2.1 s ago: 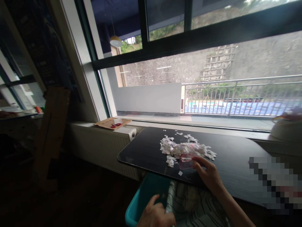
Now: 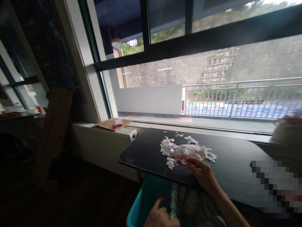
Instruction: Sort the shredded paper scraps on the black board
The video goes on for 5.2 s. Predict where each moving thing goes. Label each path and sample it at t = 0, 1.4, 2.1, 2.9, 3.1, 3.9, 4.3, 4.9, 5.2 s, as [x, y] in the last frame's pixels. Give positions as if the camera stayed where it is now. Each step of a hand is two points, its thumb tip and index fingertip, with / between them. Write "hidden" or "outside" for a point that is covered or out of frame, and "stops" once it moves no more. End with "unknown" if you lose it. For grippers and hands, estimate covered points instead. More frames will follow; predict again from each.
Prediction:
clear pink plastic protractor: [181, 162] [189, 163] [187, 165] [186, 166] [185, 170] [189, 166] [191, 166] [190, 172] [191, 172]
right hand: [188, 163]/[185, 160] [197, 162]/[194, 162] [195, 163]/[191, 163] [195, 164]/[191, 165] [194, 165]/[190, 166] [197, 162]/[193, 162] [199, 163]/[196, 163] [198, 167]/[195, 168] [199, 168]/[196, 169]

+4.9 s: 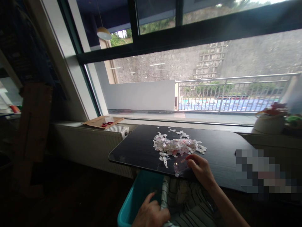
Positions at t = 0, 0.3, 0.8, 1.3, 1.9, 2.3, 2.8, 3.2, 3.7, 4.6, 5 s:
clear pink plastic protractor: [181, 165] [182, 165] [181, 159] [177, 163] [176, 159] [171, 156] [172, 157] [181, 157] [190, 163] [175, 161] [177, 164]
teal plastic bin: [141, 198] [141, 198] [154, 196] [155, 197] [154, 197] [142, 199] [137, 198] [137, 199] [138, 198] [142, 199] [138, 197]
left hand: [166, 220]/[163, 221] [167, 221]/[162, 221] [178, 224]/[178, 219] [178, 219]/[178, 218] [177, 218]/[176, 218] [168, 218]/[164, 219] [163, 219]/[162, 219] [166, 222]/[162, 221] [167, 219]/[164, 219] [170, 217]/[167, 218] [163, 221]/[163, 217]
right hand: [189, 160]/[186, 161] [190, 160]/[187, 162] [189, 159]/[185, 158] [185, 161]/[182, 161] [183, 160]/[180, 159] [177, 156]/[175, 155] [179, 157]/[176, 156] [188, 158]/[186, 156] [197, 162]/[195, 161] [183, 163]/[179, 162] [185, 165]/[181, 165]

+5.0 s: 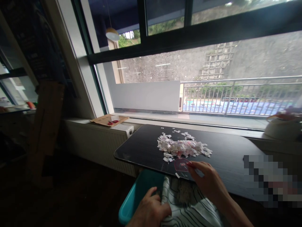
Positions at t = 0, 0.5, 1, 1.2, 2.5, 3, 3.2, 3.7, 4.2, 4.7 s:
clear pink plastic protractor: [182, 166] [184, 170] [187, 172] [186, 164] [172, 158] [172, 159] [173, 161] [171, 163] [169, 163] [179, 163]
teal plastic bin: [142, 196] [144, 196] [143, 196] [152, 196] [156, 197] stops
left hand: [166, 222]/[166, 218] [168, 220]/[168, 220] [169, 223]/[169, 221] [178, 225]/[176, 222] [181, 221]/[179, 219] [183, 225]/[180, 221] [184, 224]/[180, 221] [184, 226]/[180, 222] [182, 225]/[178, 223] [182, 224]/[179, 221]
right hand: [190, 167]/[186, 167] [193, 173]/[188, 173] [195, 174]/[192, 173] [194, 168]/[190, 166] [178, 160]/[175, 160] [180, 160]/[176, 159] [180, 161]/[177, 161] [179, 164]/[175, 164] [177, 166]/[173, 166] [188, 165]/[185, 165]

